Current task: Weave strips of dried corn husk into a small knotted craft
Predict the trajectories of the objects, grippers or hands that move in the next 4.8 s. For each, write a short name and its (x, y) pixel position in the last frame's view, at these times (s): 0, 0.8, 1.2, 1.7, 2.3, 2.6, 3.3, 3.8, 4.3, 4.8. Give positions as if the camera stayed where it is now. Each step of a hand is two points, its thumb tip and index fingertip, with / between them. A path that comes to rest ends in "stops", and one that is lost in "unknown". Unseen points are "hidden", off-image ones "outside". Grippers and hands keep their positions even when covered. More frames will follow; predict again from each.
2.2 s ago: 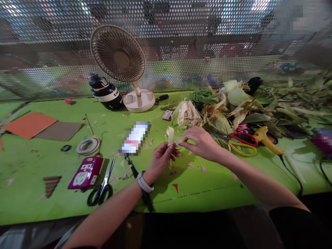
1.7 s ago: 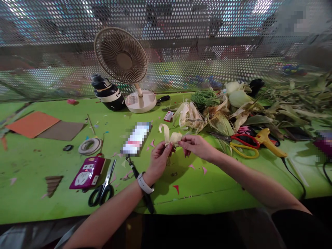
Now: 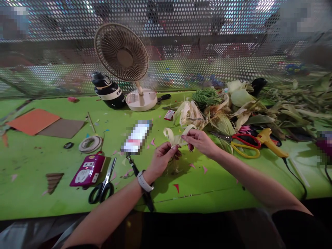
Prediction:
pale woven corn husk strips: (175, 141) (176, 142) (177, 141) (176, 142) (176, 140) (175, 141) (169, 137) (170, 138) stops
left hand: (178, 148)/(177, 150) (178, 148)/(177, 149) (178, 148)/(178, 148) (177, 146)/(177, 148) (177, 148)/(176, 150) (176, 147)/(176, 150) (170, 141)/(170, 142) (172, 142)/(171, 143) (172, 142)/(172, 143) (178, 148)/(177, 147)
right hand: (182, 138)/(184, 142) (183, 137)/(183, 140) (184, 137)/(184, 142) (182, 145)/(181, 143) (185, 140)/(183, 142) (183, 138)/(185, 142) (184, 138)/(183, 142) (184, 143)/(184, 149) (184, 139)/(190, 150) (182, 141)/(179, 139)

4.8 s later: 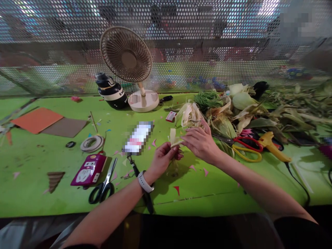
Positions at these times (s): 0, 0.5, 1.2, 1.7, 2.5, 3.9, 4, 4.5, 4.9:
pale woven corn husk strips: (174, 141) (173, 142) (174, 142) (174, 143) (174, 142) (174, 141) (176, 143) (181, 147) (179, 146)
left hand: (180, 149)/(178, 149) (178, 148)/(178, 146) (179, 150)/(180, 146) (177, 146)/(177, 149) (176, 147)/(177, 147) (178, 147)/(177, 149) (180, 149)/(179, 151) (186, 156)/(185, 159) (185, 152)/(184, 155)
right hand: (184, 143)/(181, 140) (181, 147)/(182, 148) (182, 146)/(183, 148) (181, 152)/(182, 154) (182, 147)/(183, 149) (190, 133)/(194, 143) (192, 132)/(194, 139) (185, 148)/(187, 148) (183, 145)/(186, 144)

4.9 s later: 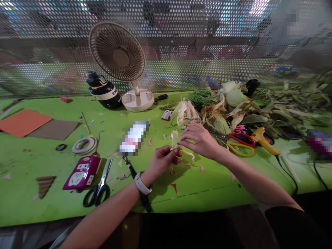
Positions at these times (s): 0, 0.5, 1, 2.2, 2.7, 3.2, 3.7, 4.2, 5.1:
pale woven corn husk strips: (175, 145) (170, 142) (171, 140) stops
left hand: (180, 150)/(180, 153) (177, 147)/(177, 148) (177, 148)/(176, 147) (174, 146)/(175, 147) (172, 145)/(174, 144) (173, 146)/(173, 145) (170, 143)/(170, 145) (167, 143)/(168, 143) (173, 145)/(176, 146)
right hand: (179, 143)/(181, 142) (179, 142)/(179, 142) (180, 140)/(179, 140) (182, 137)/(182, 135) (179, 141)/(183, 140) (178, 144)/(180, 147) (175, 147)/(178, 151) (173, 146)/(176, 148) (177, 140)/(177, 146)

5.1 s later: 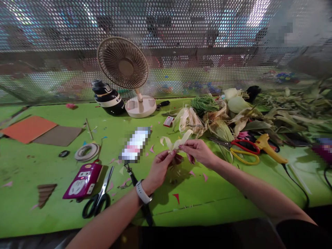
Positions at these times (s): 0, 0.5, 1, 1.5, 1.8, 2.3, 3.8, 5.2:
left hand: (176, 153)/(179, 153) (176, 152)/(177, 153) (179, 156)/(177, 151) (173, 157)/(176, 153) (170, 152)/(175, 156) (174, 150)/(176, 155) (176, 152)/(174, 158) (175, 153)/(175, 160)

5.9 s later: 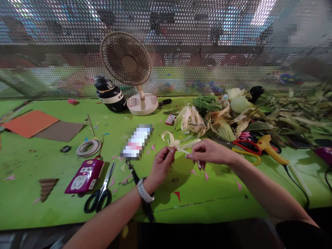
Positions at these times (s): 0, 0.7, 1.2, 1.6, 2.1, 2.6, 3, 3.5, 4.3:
pale woven corn husk strips: (175, 145) (178, 145) (178, 145) (175, 142) (172, 140) (179, 145) (177, 159) (183, 143) (181, 143)
left hand: (176, 150)/(175, 157) (179, 151)/(177, 157) (174, 147)/(176, 159) (173, 146)/(172, 153) (174, 149)/(172, 148) (178, 151)/(178, 153) (182, 153)/(180, 159) (184, 160)/(183, 154) (178, 153)/(179, 149)
right hand: (189, 158)/(196, 164) (188, 150)/(189, 156) (193, 140)/(186, 148) (196, 145)/(184, 142) (185, 139)/(188, 146) (181, 146)/(184, 150) (176, 190)/(172, 185) (181, 149)/(179, 153) (183, 146)/(182, 146)

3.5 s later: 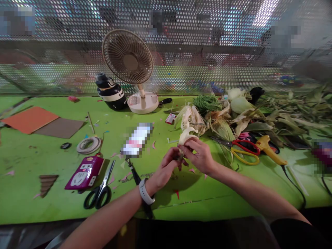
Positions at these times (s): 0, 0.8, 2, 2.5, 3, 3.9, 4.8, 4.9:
pale woven corn husk strips: (183, 142) (181, 142) (177, 145) (174, 138) (170, 141) stops
left hand: (183, 158)/(183, 152) (178, 151)/(179, 147) (179, 154)/(177, 154) (177, 150)/(175, 150) (170, 143)/(168, 142) (172, 146)/(167, 141) stops
right hand: (181, 148)/(179, 152) (183, 145)/(182, 145) (164, 148)/(164, 150) (162, 149)/(165, 152) (176, 149)/(175, 150) (179, 144)/(182, 147) stops

